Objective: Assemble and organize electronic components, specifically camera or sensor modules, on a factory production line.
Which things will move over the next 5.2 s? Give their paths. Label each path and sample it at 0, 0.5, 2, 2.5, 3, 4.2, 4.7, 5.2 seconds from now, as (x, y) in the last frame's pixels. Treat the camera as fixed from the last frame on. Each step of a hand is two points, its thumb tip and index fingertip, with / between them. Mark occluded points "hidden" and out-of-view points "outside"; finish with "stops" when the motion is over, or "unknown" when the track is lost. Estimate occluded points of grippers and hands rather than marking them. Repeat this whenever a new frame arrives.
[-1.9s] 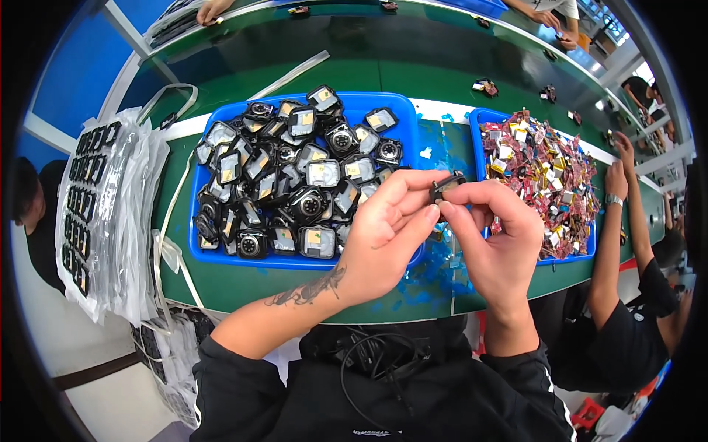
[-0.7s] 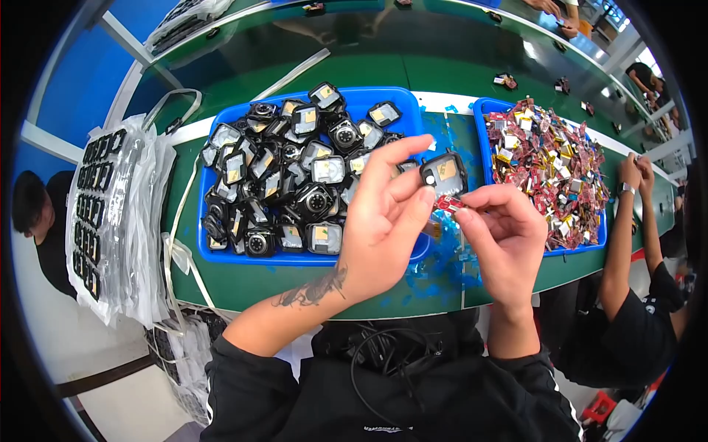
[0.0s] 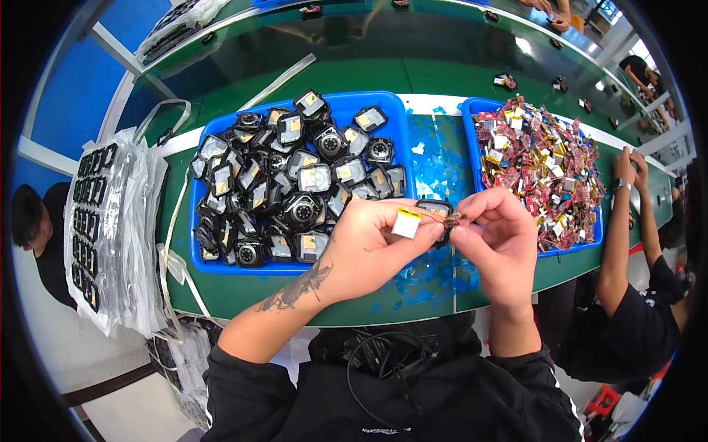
black smartwatch casing: (434, 213) (435, 198) (413, 194) (421, 68) (465, 64) stops
red circuit board with battery: (440, 220) (429, 211) (401, 208) (411, 70) (458, 62) stops
black smartwatch casing: hidden hidden hidden (291, 133) (370, 181) (384, 181) (402, 198) (399, 183)
red circuit board with battery: hidden hidden hidden hidden hidden (546, 128) (488, 174) (464, 182)
left hand: (432, 235)/(443, 224) (427, 223)/(436, 174) (422, 215)/(403, 154) (323, 184)/(313, 173) (375, 171)/(372, 163) (384, 179)/(384, 156) (426, 219)/(446, 192) (439, 222)/(431, 187)
right hand: (454, 231)/(466, 219) (440, 220)/(468, 198) (432, 205)/(452, 164) (415, 80)/(428, 61) (399, 177)/(393, 169) (548, 131)/(553, 126) (509, 159)/(500, 139) (480, 171)/(466, 149)

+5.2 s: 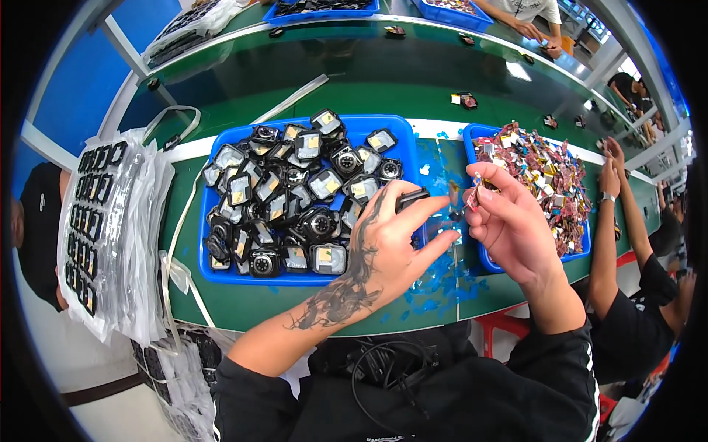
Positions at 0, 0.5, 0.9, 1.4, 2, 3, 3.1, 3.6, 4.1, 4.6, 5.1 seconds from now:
black smartwatch casing: (412, 200) (416, 209) (429, 211) (409, 210) (413, 218) (419, 226) (414, 219) (422, 214) (438, 198) (442, 197) (449, 213)
red circuit board with battery: (470, 199) (474, 190) (462, 198) (456, 207) (573, 207) (453, 233) (454, 252) (464, 232) (437, 220) (439, 222) (441, 238)
left hand: (446, 235)/(441, 203) (445, 223)/(447, 229) (444, 227)/(451, 233) (443, 229)/(437, 219) (442, 234)/(436, 233) (445, 245)/(443, 234) (443, 237)/(441, 229) (433, 226)/(444, 201) (432, 228)/(435, 183) (432, 227)/(440, 187) (426, 235)/(438, 200)
right hand: (485, 189)/(471, 170) (483, 195)/(495, 158) (458, 224)/(462, 186) (457, 222)/(463, 183) (568, 194)/(568, 173) (456, 237)/(461, 233) (462, 238)/(464, 234) (480, 227)/(478, 216) (444, 219)/(446, 209) (447, 219)/(449, 208) (448, 225)/(475, 230)

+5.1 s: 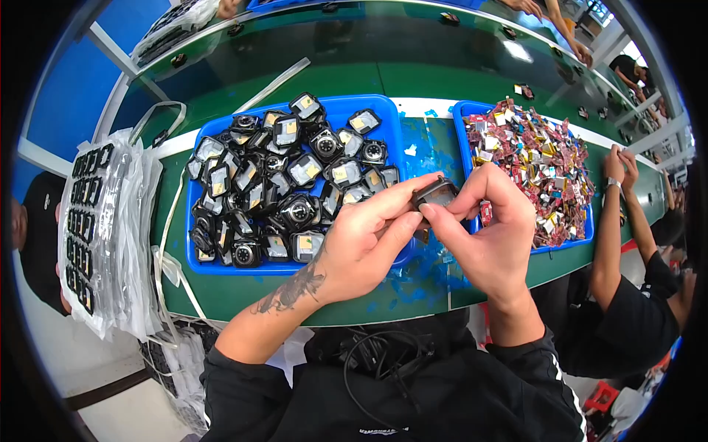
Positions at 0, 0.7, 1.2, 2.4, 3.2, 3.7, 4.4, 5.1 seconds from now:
black smartwatch casing: (435, 197) (416, 178) (420, 202) (406, 177) (417, 61) stops
red circuit board with battery: (425, 224) (428, 210) (441, 224) (403, 201) (409, 57) stops
black smartwatch casing: hidden hidden hidden hidden (284, 135) (372, 186) (374, 175) (370, 175)
red circuit board with battery: hidden hidden hidden hidden hidden (512, 135) (555, 134) (557, 136)
left hand: (408, 222)/(422, 183) (403, 194)/(414, 144) (419, 227)/(428, 215) (402, 194)/(393, 141) (315, 176)/(304, 166) (373, 173)/(373, 160) (395, 196)/(404, 187) (393, 194)/(404, 188)
right hand: (431, 211)/(461, 216) (448, 223)/(450, 206) (453, 228)/(456, 217) (424, 189)/(429, 139) (481, 91)/(481, 86) (519, 149)/(523, 142) (566, 135)/(562, 130) (569, 136)/(565, 132)

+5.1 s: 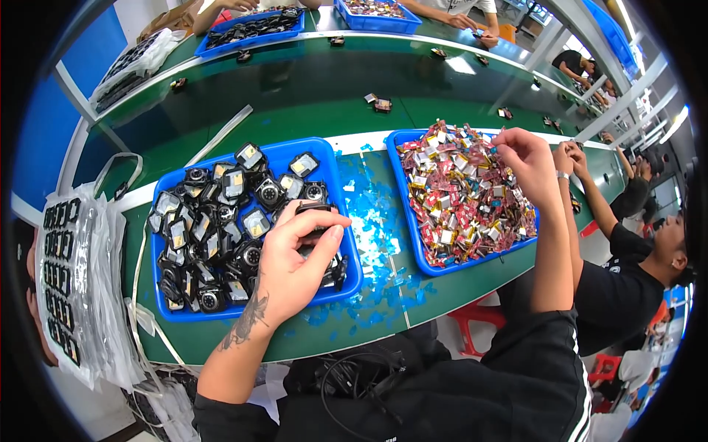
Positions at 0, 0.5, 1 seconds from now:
red circuit board with battery: (493, 148) (516, 153) (512, 153)
right hand: (505, 145)/(501, 143) (512, 155)/(508, 145) (520, 154)/(517, 143)

